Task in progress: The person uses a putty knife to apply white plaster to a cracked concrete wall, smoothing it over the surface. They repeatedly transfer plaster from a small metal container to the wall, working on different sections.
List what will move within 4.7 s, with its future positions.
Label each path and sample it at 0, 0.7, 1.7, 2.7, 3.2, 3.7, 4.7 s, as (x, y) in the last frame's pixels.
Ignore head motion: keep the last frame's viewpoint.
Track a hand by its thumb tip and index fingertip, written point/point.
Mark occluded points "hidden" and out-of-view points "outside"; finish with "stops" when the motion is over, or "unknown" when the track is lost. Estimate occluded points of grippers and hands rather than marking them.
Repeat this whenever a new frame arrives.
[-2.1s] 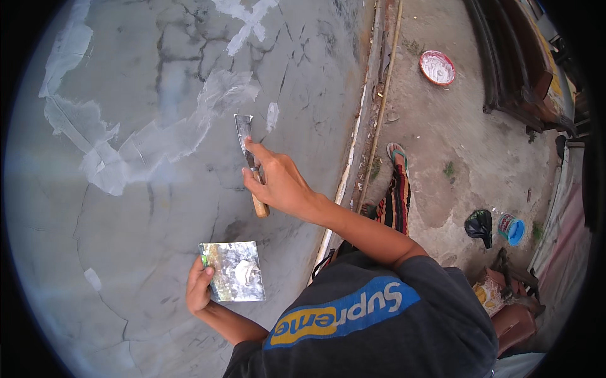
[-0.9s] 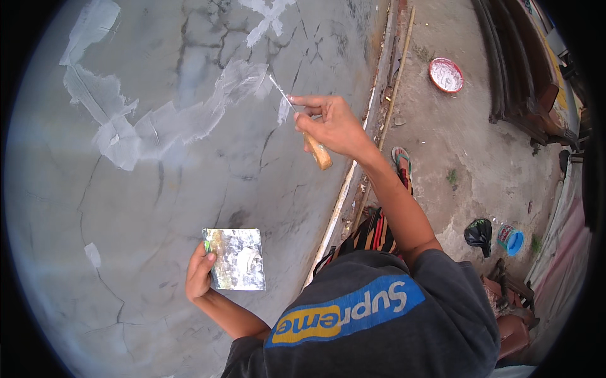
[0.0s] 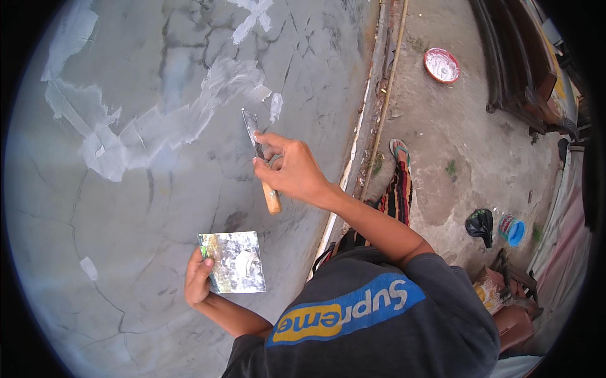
putty knife with wooden handle: (260, 159) (285, 120) (277, 143) (287, 173) (302, 145) (302, 138) (295, 107)
right hand: (259, 159)/(259, 135) (283, 124)/(277, 107) (277, 148)/(274, 129) (285, 165)/(281, 145) (298, 148)/(290, 134) (297, 145)/(290, 132) (293, 111)/(285, 98)

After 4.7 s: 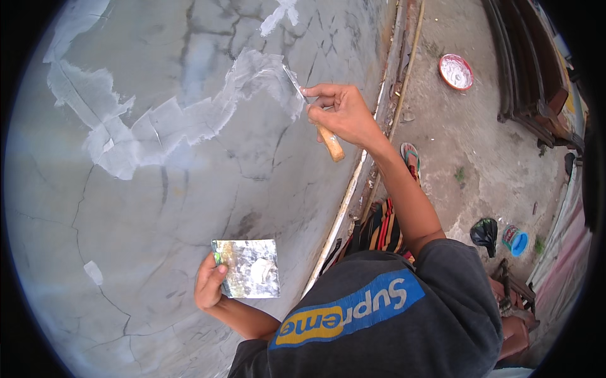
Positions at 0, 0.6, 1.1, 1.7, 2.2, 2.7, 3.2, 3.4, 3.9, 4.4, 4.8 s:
putty knife with wooden handle: (312, 111) (295, 145) (294, 112) (272, 122) (327, 122) (235, 123) (271, 172) (294, 170) (225, 303) (255, 150) (168, 163)
square metal plaster plate: (246, 268) (248, 268) (250, 264) (254, 260) (261, 254) (261, 246) (268, 239) (313, 200) (347, 159) (302, 211) (260, 265)
left hand: (219, 268)/(229, 248) (222, 268)/(230, 247) (223, 265)/(232, 245) (228, 259)/(237, 239) (236, 251)/(246, 234) (235, 242)/(246, 223) (253, 230)/(263, 208) (304, 191)/(312, 180) (333, 168)/(342, 166) (283, 208)/(292, 193) (241, 271)/(243, 257)
right hand: (309, 115)/(302, 100) (292, 141)/(285, 120) (285, 117)/(280, 97) (268, 126)/(262, 100) (327, 117)/(303, 103) (248, 131)/(223, 102) (279, 185)/(263, 155) (286, 173)/(287, 173) (211, 291)/(239, 313) (241, 146)/(228, 125) (180, 173)/(145, 151)

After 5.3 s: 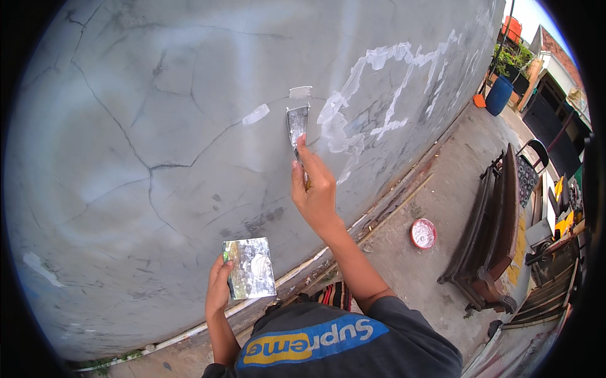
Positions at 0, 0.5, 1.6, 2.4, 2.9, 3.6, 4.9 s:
putty knife with wooden handle: (300, 153) (315, 170) (297, 137) (316, 140) (307, 138) (307, 160) (334, 266)
square metal plaster plate: (249, 268) (257, 267) (254, 270) (254, 266) (254, 267) (255, 267) (298, 250)
left hand: (230, 261)/(239, 253) (238, 259)/(247, 251) (235, 262)/(243, 253) (237, 259)/(247, 252) (235, 259)/(244, 251) (236, 259)/(246, 249) (281, 243)/(293, 240)
right hand: (298, 160)/(303, 131) (314, 176)/(314, 147) (291, 152)/(300, 121) (309, 154)/(313, 122) (301, 148)/(313, 118) (306, 165)/(306, 138) (332, 273)/(322, 258)

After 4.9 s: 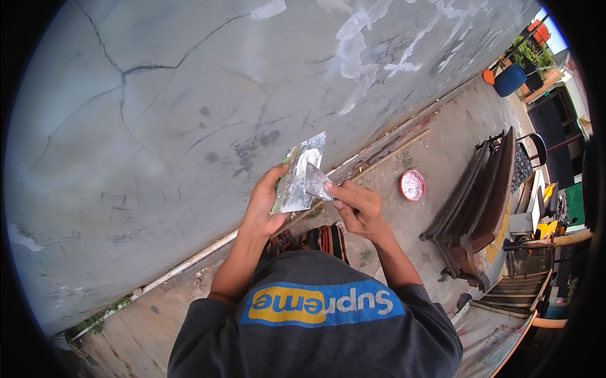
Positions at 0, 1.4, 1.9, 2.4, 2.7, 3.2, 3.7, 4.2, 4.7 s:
putty knife with wooden handle: (339, 194) (423, 188) (403, 168) (395, 169) (386, 181) (401, 156) (388, 170) (388, 178) (367, 193)
square metal plaster plate: (299, 174) (360, 193) (342, 184) (318, 181) (317, 179) (323, 183) (323, 185) (324, 192) (326, 197)
left hand: (283, 164)/(295, 162) (353, 192)/(361, 187) (332, 182)/(344, 179) (307, 180)/(323, 176) (306, 177)/(322, 174) (306, 170)/(311, 163) (310, 172)/(314, 171) (313, 181)/(321, 183) (316, 186)/(322, 188)
right hand: (335, 202)/(328, 183) (416, 191)/(416, 176) (400, 174)/(401, 160) (402, 174)/(388, 162) (399, 176)/(379, 169) (405, 159)/(396, 148) (389, 171)/(377, 160) (384, 185)/(374, 174) (375, 198)/(359, 189)

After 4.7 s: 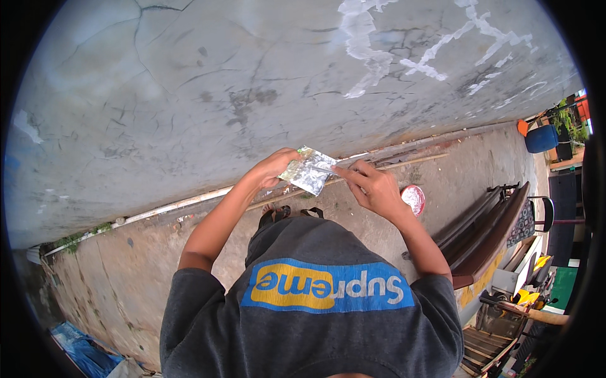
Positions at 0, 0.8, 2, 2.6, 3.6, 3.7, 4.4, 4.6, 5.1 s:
putty knife with wooden handle: (345, 175) (397, 100) (372, 55) (351, 42) (346, 12) (341, 8) (367, 13) outside outside
square metal plaster plate: (308, 170) (240, 157) (145, 124) (151, 124) (162, 124) stops
left hand: (301, 156)/(307, 161) (225, 143)/(238, 137) (126, 103)/(131, 99) (134, 105)/(138, 100) (143, 103)/(151, 103) stops
right hand: (352, 183)/(336, 168) (404, 107)/(405, 80) (372, 60)/(378, 44) (349, 49)/(357, 31) (340, 20)/outside (335, 18)/outside (359, 37)/outside (360, 22)/outside (385, 7)/outside

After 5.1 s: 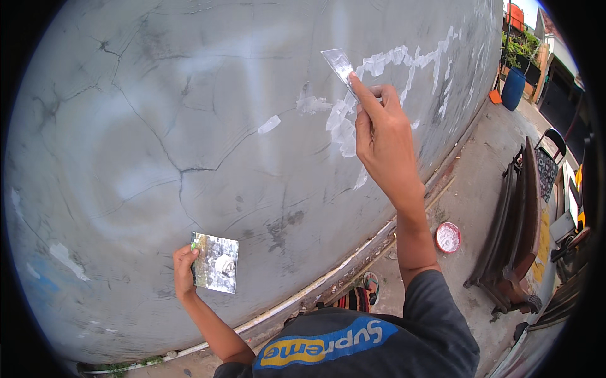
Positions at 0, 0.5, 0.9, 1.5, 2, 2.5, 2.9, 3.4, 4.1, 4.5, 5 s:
putty knife with wooden handle: (360, 96) (330, 135) (332, 114) (343, 128) (353, 79) (354, 86) (364, 70) (345, 97) (358, 96) (350, 96) (355, 64)
left hand: (193, 250)/(198, 247) (191, 248)/(199, 249) (195, 248)/(201, 248) (192, 250)/(200, 249) (191, 260)/(195, 258) (186, 267)/(189, 263) (187, 266)/(189, 261) (187, 264)/(188, 259) (190, 262)/(193, 257) (188, 264)/(189, 258) (188, 266)/(188, 262)
right hand: (358, 117)/(349, 80) (332, 145)/(324, 113) (339, 130)/(328, 100) (350, 136)/(331, 109) (368, 91)/(339, 74) (379, 102)/(342, 81) (383, 92)/(349, 68) (359, 110)/(330, 97) (382, 115)/(345, 94) (375, 112)/(337, 95) (366, 79)/(338, 64)

